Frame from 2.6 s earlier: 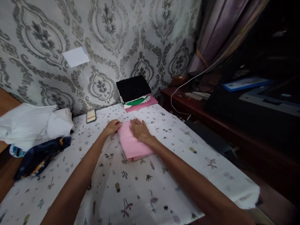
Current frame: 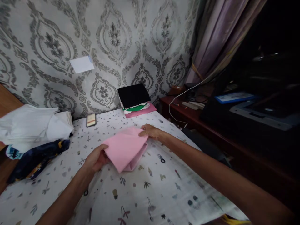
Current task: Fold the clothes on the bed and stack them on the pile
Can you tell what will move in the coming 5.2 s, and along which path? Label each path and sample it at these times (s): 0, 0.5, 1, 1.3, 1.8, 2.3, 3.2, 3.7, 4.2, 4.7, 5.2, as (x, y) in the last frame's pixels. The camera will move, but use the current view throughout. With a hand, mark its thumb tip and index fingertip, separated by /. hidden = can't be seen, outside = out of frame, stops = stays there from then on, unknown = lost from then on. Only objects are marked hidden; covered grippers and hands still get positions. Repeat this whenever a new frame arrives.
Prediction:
light pink folded garment: (127, 148) (126, 138) (134, 88) (134, 92) (135, 96) (135, 95) (132, 94) stops
navy shirt with yellow lettering: (37, 159) (37, 159) (37, 159) (37, 159) (37, 159) (37, 159) (37, 159) (37, 159) (16, 164) outside (63, 185)
left hand: (110, 145)/(111, 143) (115, 140)/(114, 133) (126, 90)/(123, 86) (124, 95)/(119, 91) (133, 94)/(131, 91) (134, 95)/(132, 91) (103, 149)/(106, 142) (102, 150)/(106, 143) (51, 151)/(60, 144) (52, 151)/(64, 145) (62, 156)/(66, 156)
right hand: (138, 134)/(138, 131) (135, 126)/(134, 125) (145, 85)/(143, 82) (145, 89)/(146, 85) (134, 92)/(134, 90) (134, 91)/(134, 89) unknown

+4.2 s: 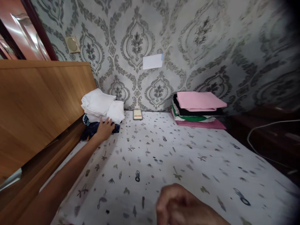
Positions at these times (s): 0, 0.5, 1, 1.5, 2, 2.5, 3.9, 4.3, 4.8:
navy shirt with yellow lettering: (96, 130) (107, 131) (131, 160) (131, 146) (159, 180) (154, 178) (150, 163) (145, 165) (141, 171)
left hand: (111, 130)/(117, 127) (130, 132)/(133, 131) (125, 138)/(125, 140) (123, 117)/(124, 114) (167, 215)/(169, 215) (122, 143)/(119, 142) (103, 175)/(114, 175) (118, 171)/(116, 171) (127, 137)/(126, 132)
right hand: (168, 206)/(155, 201) (165, 167)/(149, 167) (156, 174)/(150, 166) (166, 167)/(162, 166) (193, 144)/(190, 143) (167, 140)/(170, 137) (209, 203)/(218, 207) (215, 224)/(218, 224) outside

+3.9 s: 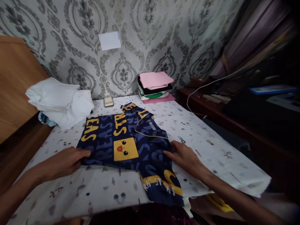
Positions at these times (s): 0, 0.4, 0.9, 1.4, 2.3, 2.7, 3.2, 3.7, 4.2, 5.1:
navy shirt with yellow lettering: (129, 142) (124, 147) (125, 151) (126, 149) (124, 147) (123, 148) (122, 145) (126, 150) stops
left hand: (76, 165)/(90, 162) (91, 155)/(90, 156) (99, 124)/(98, 120) (118, 126)/(117, 120) (104, 152)/(104, 139) (94, 156)/(96, 140) (153, 165)/(158, 150) (138, 139)/(138, 128) (98, 119)/(98, 116) (86, 130)/(87, 131)
right hand: (164, 150)/(169, 150) (165, 159)/(168, 159) (175, 176)/(172, 171) (129, 116)/(127, 113) (142, 136)/(141, 128) (168, 131)/(162, 127) (170, 141)/(171, 139) (139, 126)/(135, 121) (137, 106)/(138, 104) (151, 130)/(147, 129)

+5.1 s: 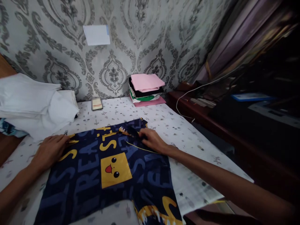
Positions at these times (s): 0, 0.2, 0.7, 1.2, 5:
navy shirt with yellow lettering: (115, 166) (115, 166) (114, 165) (113, 164) (108, 152)
left hand: (66, 142)/(68, 142) (63, 143)/(66, 142) (61, 143)/(65, 142) (73, 134)/(76, 130) unknown
right hand: (144, 138)/(140, 137) (143, 139)/(139, 138) (145, 140)/(139, 141) (135, 130)/(131, 131) (162, 154)/(167, 158)

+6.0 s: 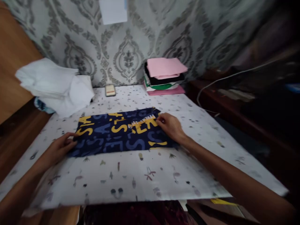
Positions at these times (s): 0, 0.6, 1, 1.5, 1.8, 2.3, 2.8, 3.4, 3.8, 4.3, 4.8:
navy shirt with yellow lettering: (122, 132) (123, 133) (119, 133) (123, 133) (123, 134) (127, 132) (137, 132) stops
right hand: (157, 122)/(156, 123) (137, 137)/(133, 126) (133, 128)/(130, 118) (103, 135)/(104, 131) (74, 157)/(73, 155) (95, 147)/(97, 143) (128, 140)/(132, 142) (133, 139)/(132, 139) (115, 119)/(114, 115) (116, 122)/(115, 116) (114, 124)/(114, 117)

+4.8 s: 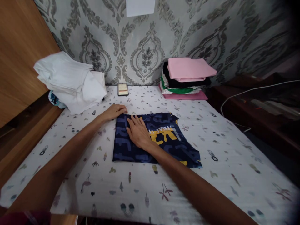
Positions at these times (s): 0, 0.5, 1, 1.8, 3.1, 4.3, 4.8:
navy shirt with yellow lettering: (152, 139) (153, 140) (153, 141) (153, 140) (177, 147) (169, 144) (168, 143)
left hand: (127, 111)/(127, 114) (119, 152)/(121, 153) (108, 167)/(124, 161) (104, 171)/(114, 164) (189, 136)/(185, 134) (174, 134)/(170, 133) (154, 122)/(146, 113)
right hand: (127, 127)/(127, 120) (126, 128)/(126, 120) (125, 128)/(126, 120) (125, 129)/(126, 120) (189, 121)/(170, 123) (165, 124)/(159, 116) (168, 123)/(161, 117)

